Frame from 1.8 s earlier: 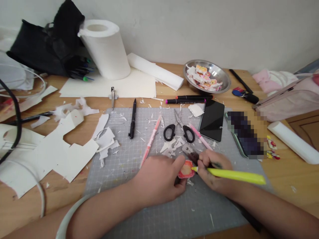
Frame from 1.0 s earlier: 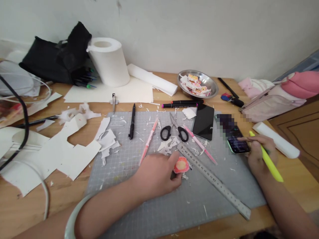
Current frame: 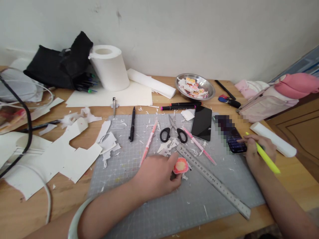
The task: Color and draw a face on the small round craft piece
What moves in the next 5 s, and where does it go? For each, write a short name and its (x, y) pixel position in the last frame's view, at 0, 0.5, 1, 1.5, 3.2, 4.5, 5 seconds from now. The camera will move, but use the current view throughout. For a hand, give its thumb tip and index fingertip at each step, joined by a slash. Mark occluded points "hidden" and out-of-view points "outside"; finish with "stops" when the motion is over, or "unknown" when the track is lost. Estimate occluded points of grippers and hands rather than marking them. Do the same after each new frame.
yellow highlighter pen: (263, 153) (270, 156) (264, 156) (262, 157) (277, 157) (265, 155) (268, 154)
right hand: (252, 140)/(244, 141) (256, 143)/(248, 143) (248, 141)/(241, 141) (246, 142)/(240, 140) (259, 143)/(250, 141) (250, 141)/(242, 139) (254, 140)/(246, 140)

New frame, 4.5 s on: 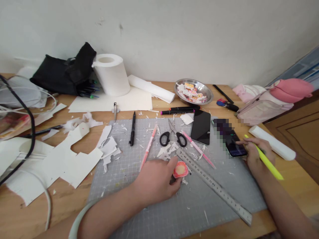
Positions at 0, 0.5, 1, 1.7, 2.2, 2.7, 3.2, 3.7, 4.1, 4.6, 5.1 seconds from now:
yellow highlighter pen: (264, 158) (266, 158) (257, 160) (250, 153) (257, 154) (258, 155) (266, 157) (264, 161) (265, 162) (272, 158) (269, 157)
right hand: (248, 144)/(241, 142) (252, 144)/(245, 143) (241, 147)/(234, 144) (238, 142)/(234, 137) (243, 142)/(238, 138) (244, 143)/(239, 139) (253, 143)/(245, 144) (247, 146)/(241, 146) (248, 145)/(240, 146) (257, 143)/(248, 145) unknown

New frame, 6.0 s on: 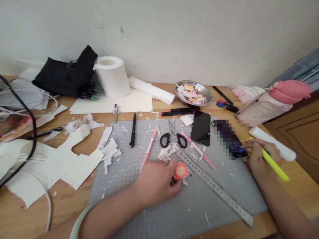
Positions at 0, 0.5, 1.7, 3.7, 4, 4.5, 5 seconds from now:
yellow highlighter pen: (268, 159) (267, 160) (263, 161) (257, 157) (253, 158) (265, 159) (263, 157)
right hand: (254, 144)/(246, 144) (252, 144)/(244, 144) (247, 147)/(240, 147) (238, 144)/(238, 137) (236, 146)/(231, 142) (252, 145)/(243, 143) (250, 144)/(241, 143)

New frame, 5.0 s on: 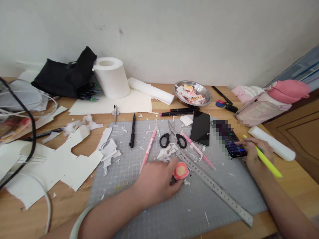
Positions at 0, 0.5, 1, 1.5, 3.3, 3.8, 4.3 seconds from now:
yellow highlighter pen: (262, 157) (259, 157) (270, 158) (256, 156) hidden (270, 157) hidden
right hand: (250, 144)/(241, 143) (244, 144)/(237, 142) (253, 145)/(245, 145) (242, 144)/(235, 141) unknown

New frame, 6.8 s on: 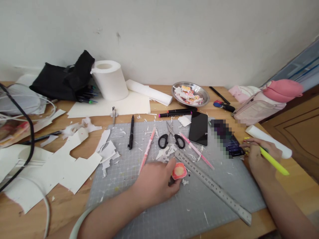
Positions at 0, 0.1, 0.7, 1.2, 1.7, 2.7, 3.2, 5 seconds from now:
yellow highlighter pen: (266, 156) (268, 158) (265, 158) (248, 157) (255, 159) (255, 154) (264, 156) hidden
right hand: (254, 145)/(244, 145) (253, 144)/(243, 145) (251, 145)/(242, 146) (234, 144)/(227, 142) (239, 145)/(233, 144) (243, 141)/(236, 140) (252, 142)/(243, 141) unknown

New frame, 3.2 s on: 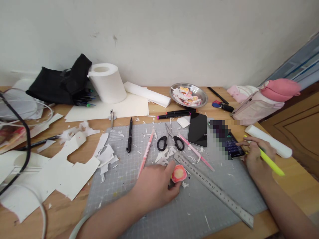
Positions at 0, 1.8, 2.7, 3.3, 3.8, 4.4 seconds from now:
yellow highlighter pen: (264, 156) hidden (221, 183) (208, 177) (206, 171) (208, 167)

